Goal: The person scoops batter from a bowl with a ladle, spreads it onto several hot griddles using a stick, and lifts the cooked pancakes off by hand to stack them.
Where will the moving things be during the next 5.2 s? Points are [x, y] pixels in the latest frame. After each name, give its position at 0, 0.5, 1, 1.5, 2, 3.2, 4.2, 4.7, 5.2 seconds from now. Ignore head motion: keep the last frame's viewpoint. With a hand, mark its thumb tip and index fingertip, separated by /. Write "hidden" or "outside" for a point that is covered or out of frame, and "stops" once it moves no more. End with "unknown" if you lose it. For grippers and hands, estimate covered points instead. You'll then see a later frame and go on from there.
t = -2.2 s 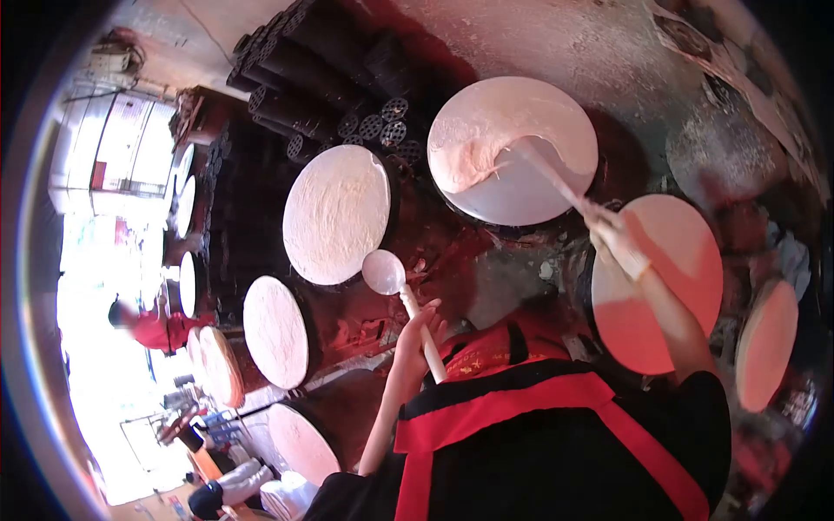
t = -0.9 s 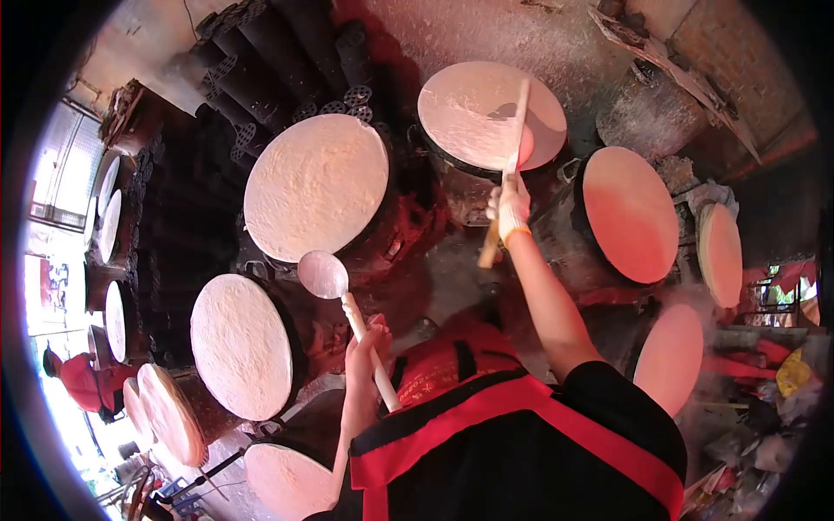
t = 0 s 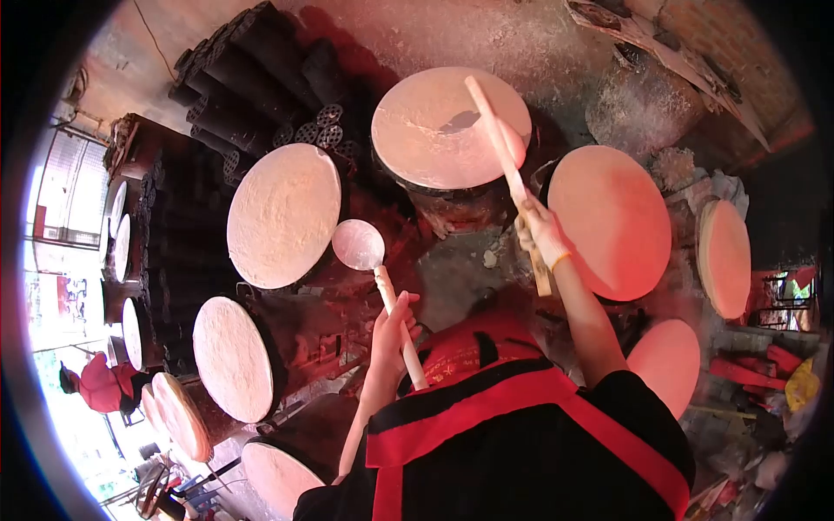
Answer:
metal ladle with white handle: [387, 289] [394, 272] [399, 267] [401, 200] [384, 189] [292, 453] outside [286, 508] [271, 515]
long flat wooden spreading stick: [515, 182] [509, 172] [479, 166] [521, 192] [514, 163] [223, 357] [265, 418] [182, 415] [171, 400]
large thin round pancake: [233, 358] [233, 358] [233, 358] [233, 358] [233, 358] [233, 358] [226, 375] [197, 382] [189, 401]
left hand: [403, 295]/[413, 297] [418, 282]/[419, 281] [412, 278]/[413, 281] [412, 203]/[412, 210] [394, 194]/[395, 199] [293, 451]/[295, 445] outside [290, 513]/[286, 503] unknown
right hand: [525, 202]/[522, 190] [506, 183]/[510, 172] [483, 183]/[483, 172] [521, 208]/[522, 194] [517, 175]/[513, 165] [255, 340]/[261, 334] [258, 382]/[250, 386] [172, 382]/[171, 377] unknown

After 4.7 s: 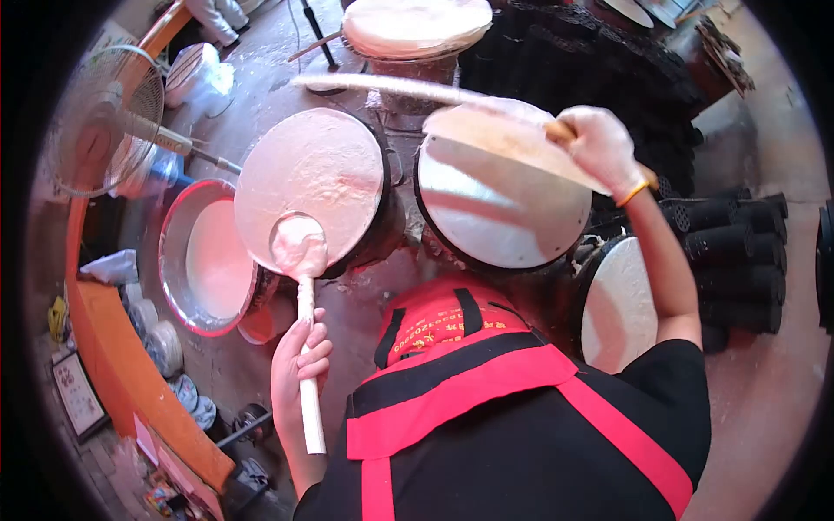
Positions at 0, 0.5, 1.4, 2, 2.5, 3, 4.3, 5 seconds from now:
metal ladle with white handle: [306, 310] [275, 245] [243, 150] [534, 168] [564, 193] [499, 160] [344, 306] [400, 341]
long flat wooden spreading stick: [482, 104] [487, 56] [490, 13] [584, 192] [583, 277] [573, 254] [568, 240] [539, 221]
large thin round pancake: [515, 141] [469, 76] [416, 17] stops

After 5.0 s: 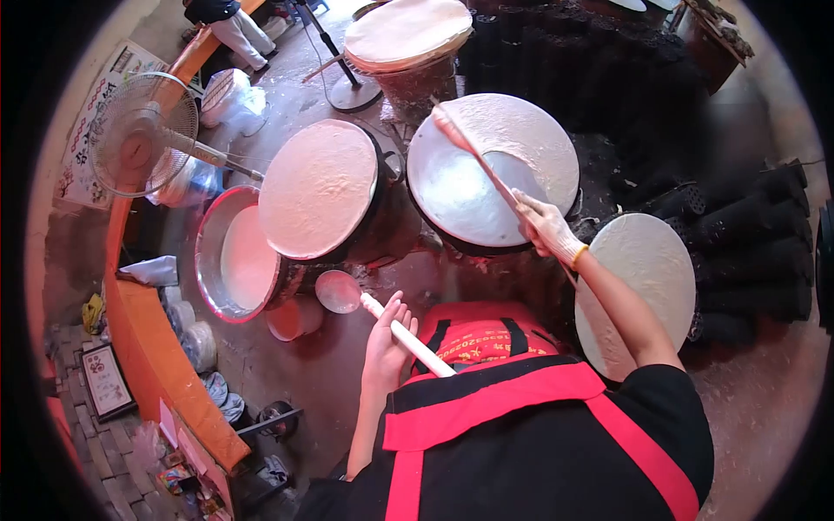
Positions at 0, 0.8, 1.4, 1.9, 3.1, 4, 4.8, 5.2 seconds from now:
metal ladle with white handle: [377, 310] [366, 321] [325, 266] [256, 309] [348, 299] [343, 285] [368, 259] [425, 220]
long flat wooden spreading stick: [506, 193] [501, 186] [468, 269] [397, 185] [515, 257] [474, 220] [468, 268] [442, 257]
left hand: [394, 303]/[395, 293] [387, 316]/[385, 304] [342, 279]/[347, 269] [272, 321]/[276, 314] [366, 313]/[372, 306] [351, 302]/[353, 301] [377, 268]/[375, 272] [438, 228]/[437, 229]
right hand: [524, 209]/[518, 197] [536, 204]/[526, 198] [484, 327]/[485, 310] [388, 194]/[397, 189] [520, 284]/[520, 273] [472, 239]/[482, 225] [471, 312]/[483, 296] [448, 292]/[449, 278]

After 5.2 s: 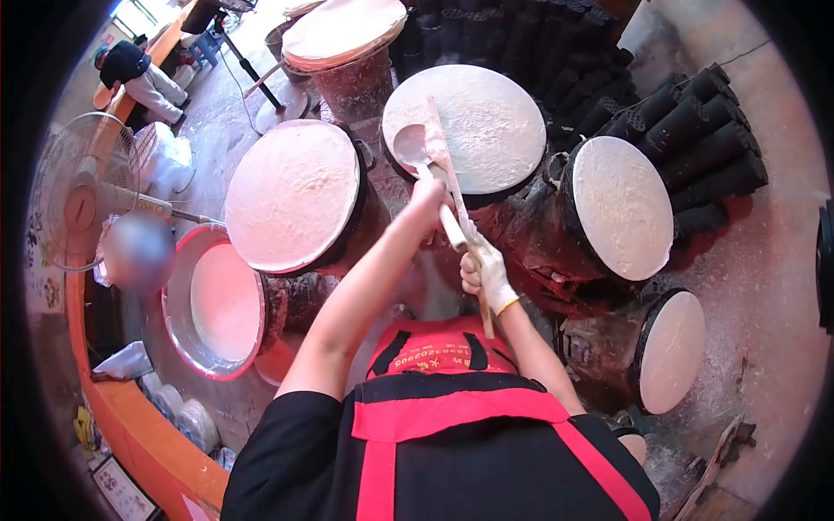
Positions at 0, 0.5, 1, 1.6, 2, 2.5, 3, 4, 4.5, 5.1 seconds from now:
metal ladle with white handle: [429, 180] [388, 214] [322, 380] [241, 375] [221, 326] [213, 276] [199, 317] [177, 311] [81, 339] [155, 309]
long flat wooden spreading stick: [459, 208] [487, 200] [315, 227] [233, 285] outside [412, 1] [404, 12] [202, 315] [130, 279] [205, 258]
large thin round pancake: [292, 195] [292, 195] [292, 195] [279, 197] [276, 54] [354, 31] [355, 23] stops
left hand: [443, 184]/[443, 185] [396, 214]/[396, 220] [325, 375]/[330, 376] [241, 371]/[245, 368] [222, 325]/[226, 323] [212, 280]/[219, 268] [195, 322]/[201, 311] [177, 309]/[178, 309] [80, 334]/[89, 339] [153, 307]/[160, 313]
right hand: [477, 238]/[469, 228] [503, 238]/[508, 219] [387, 250]/[380, 231] [256, 256]/[265, 251] [238, 2]/[246, 3] [396, 13]/[399, 18] [394, 38]/[392, 42] [240, 341]/[214, 319] [182, 306]/[154, 294] [235, 290]/[232, 273]

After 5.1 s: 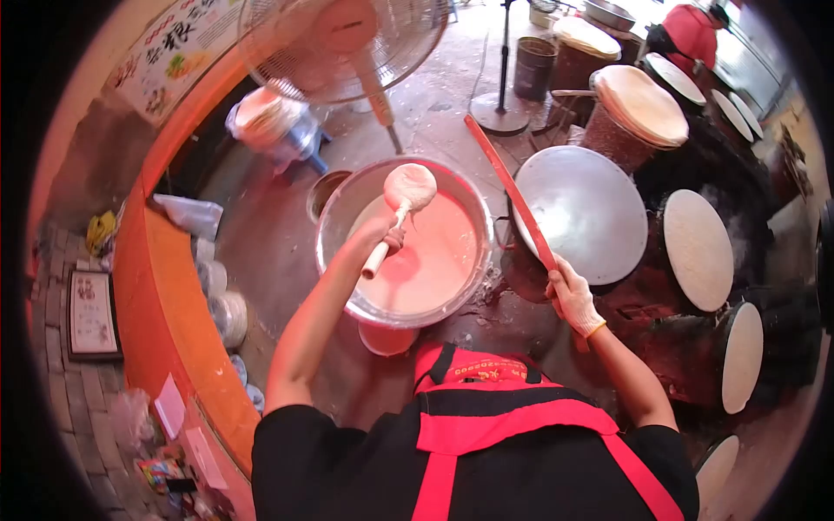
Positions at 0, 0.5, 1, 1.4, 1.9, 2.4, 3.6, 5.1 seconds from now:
metal ladle with white handle: [397, 216] [606, 177] [625, 174] [556, 185] [470, 275] [458, 287] [513, 347] [372, 353]
long flat wooden spreading stick: [528, 221] [660, 177] [647, 252] [632, 250] [603, 217] [596, 231] [615, 227] [515, 242]
left hand: [396, 212]/[403, 225] [595, 196]/[590, 176] [630, 185]/[620, 178] [570, 199]/[562, 206] [484, 291]/[482, 298] [475, 299]/[475, 304] [538, 352]/[532, 343] [394, 372]/[398, 360]
right hand: [555, 273]/[551, 255] [673, 231]/[671, 204] [637, 294]/[646, 276] [633, 264]/[634, 253] [606, 227]/[607, 218] [601, 243]/[600, 233] [646, 245]/[633, 241] [512, 248]/[515, 245]

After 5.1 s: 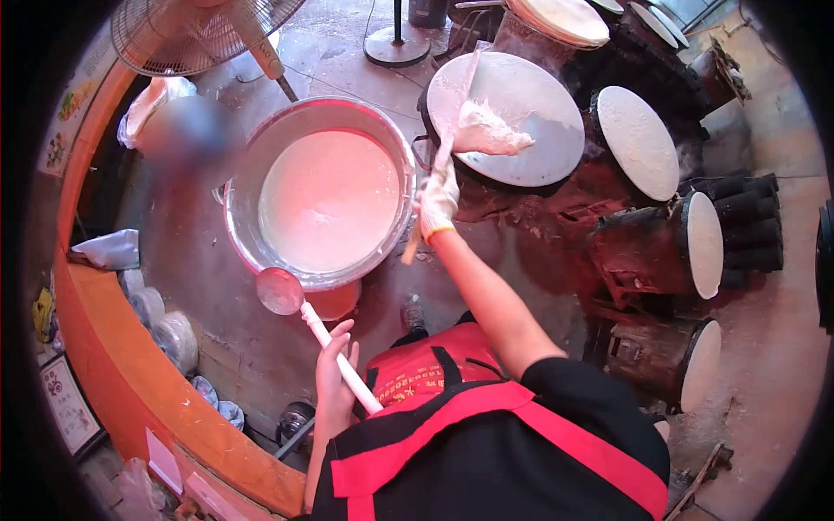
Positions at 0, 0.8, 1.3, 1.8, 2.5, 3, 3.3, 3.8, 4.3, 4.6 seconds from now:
metal ladle with white handle: [314, 323] [374, 297] [445, 267] [495, 240] [510, 179] [516, 176] [461, 202] [571, 225] [694, 229] [719, 223]
long flat wooden spreading stick: [443, 154] [535, 195] [568, 181] [591, 184] [593, 191] [600, 178] [564, 202] [631, 264] [699, 222] [707, 208]
left hand: [346, 337]/[346, 322] [403, 311]/[406, 302] [472, 280]/[474, 276] [508, 252]/[512, 254] [520, 185]/[516, 189] [521, 181]/[523, 187] [470, 204]/[468, 208] [566, 232]/[571, 239] [692, 231]/[694, 238] [718, 223]/[721, 230]
right hand: [441, 159]/[444, 158] [540, 211]/[534, 201] [583, 207]/[572, 198] [581, 185]/[578, 175] [591, 213]/[588, 202] [595, 196]/[588, 188] [562, 241]/[565, 227] [619, 279]/[613, 278] [695, 249]/[702, 243] [710, 245]/[709, 244]

